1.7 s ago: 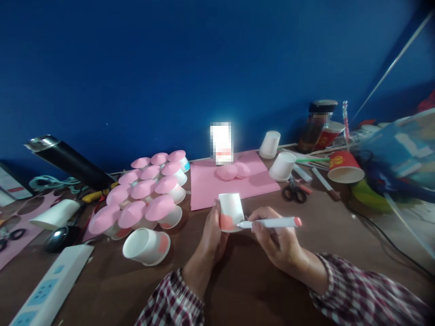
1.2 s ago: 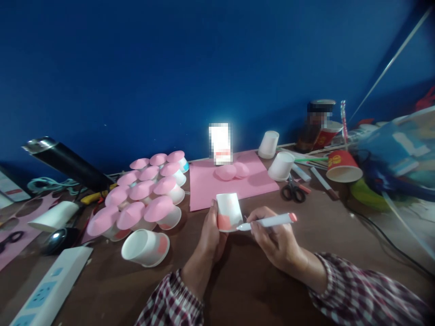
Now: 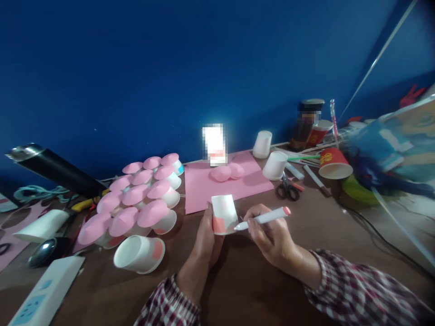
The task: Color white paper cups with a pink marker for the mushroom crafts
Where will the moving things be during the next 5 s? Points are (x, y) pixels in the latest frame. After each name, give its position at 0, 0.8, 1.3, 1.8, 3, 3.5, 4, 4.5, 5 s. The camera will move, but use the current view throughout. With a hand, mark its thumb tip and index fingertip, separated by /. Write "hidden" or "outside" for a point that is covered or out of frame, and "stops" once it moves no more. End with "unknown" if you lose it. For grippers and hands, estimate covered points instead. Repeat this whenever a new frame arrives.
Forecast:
white marker with pink end: (263, 218) (261, 216) (265, 215) (265, 216) (269, 229) (263, 231) (263, 228) (265, 225) (263, 224)
right hand: (248, 219)/(247, 225) (248, 216)/(247, 225) (250, 215)/(249, 222) (251, 215)/(249, 223) (253, 225)/(248, 228) (249, 229)/(244, 232) (248, 227)/(245, 231) stops

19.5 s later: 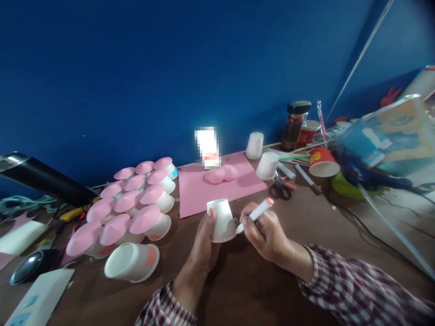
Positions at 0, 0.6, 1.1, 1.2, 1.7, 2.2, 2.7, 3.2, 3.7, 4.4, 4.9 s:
white paper cup with pink patch: (222, 221) (222, 222) (223, 220) (223, 221) (222, 221) (223, 222) (222, 222) (222, 223) (220, 220) (219, 203) (227, 201)
white marker with pink end: (254, 216) (258, 214) (259, 212) (259, 214) (255, 217) (257, 214) (258, 214) (256, 214) (267, 207) (250, 208) (250, 206)
left hand: (213, 208)/(227, 210) (214, 210)/(228, 213) (213, 209)/(229, 212) (212, 208)/(229, 212) (211, 207)/(225, 210) (211, 208)/(226, 211) (214, 209)/(228, 215) (214, 209)/(225, 213) (206, 206)/(223, 208) (200, 206)/(213, 192) (207, 207)/(213, 194)
right hand: (244, 216)/(243, 225) (246, 214)/(245, 224) (248, 213)/(246, 222) (247, 214)/(245, 223) (243, 218)/(243, 227) (246, 215)/(245, 225) (246, 214)/(245, 224) (244, 215)/(244, 225) (255, 203)/(249, 209) (237, 209)/(236, 198) (240, 206)/(237, 197)

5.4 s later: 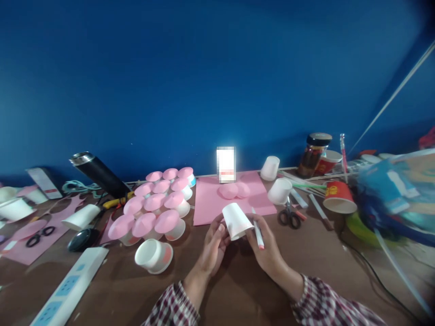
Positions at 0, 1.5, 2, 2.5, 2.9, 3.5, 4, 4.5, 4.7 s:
white paper cup with pink patch: (237, 222) (228, 230) (214, 232) (226, 231) stops
white marker with pink end: (258, 229) (253, 238) (257, 230) (256, 233) (253, 230) (251, 232) (248, 234) stops
left hand: (222, 223)/(224, 211) (218, 220)/(229, 221) (214, 225)/(227, 222) (217, 219)/(228, 221) (218, 219)/(230, 220) (220, 221)/(231, 221) (219, 223)/(229, 222) (218, 220)/(228, 221) (218, 219)/(230, 220)
right hand: (247, 227)/(246, 218) (238, 247)/(240, 230) (245, 231)/(247, 217) (247, 229)/(245, 223) (244, 230)/(242, 219) (242, 232)/(239, 222) (240, 233)/(235, 225) stops

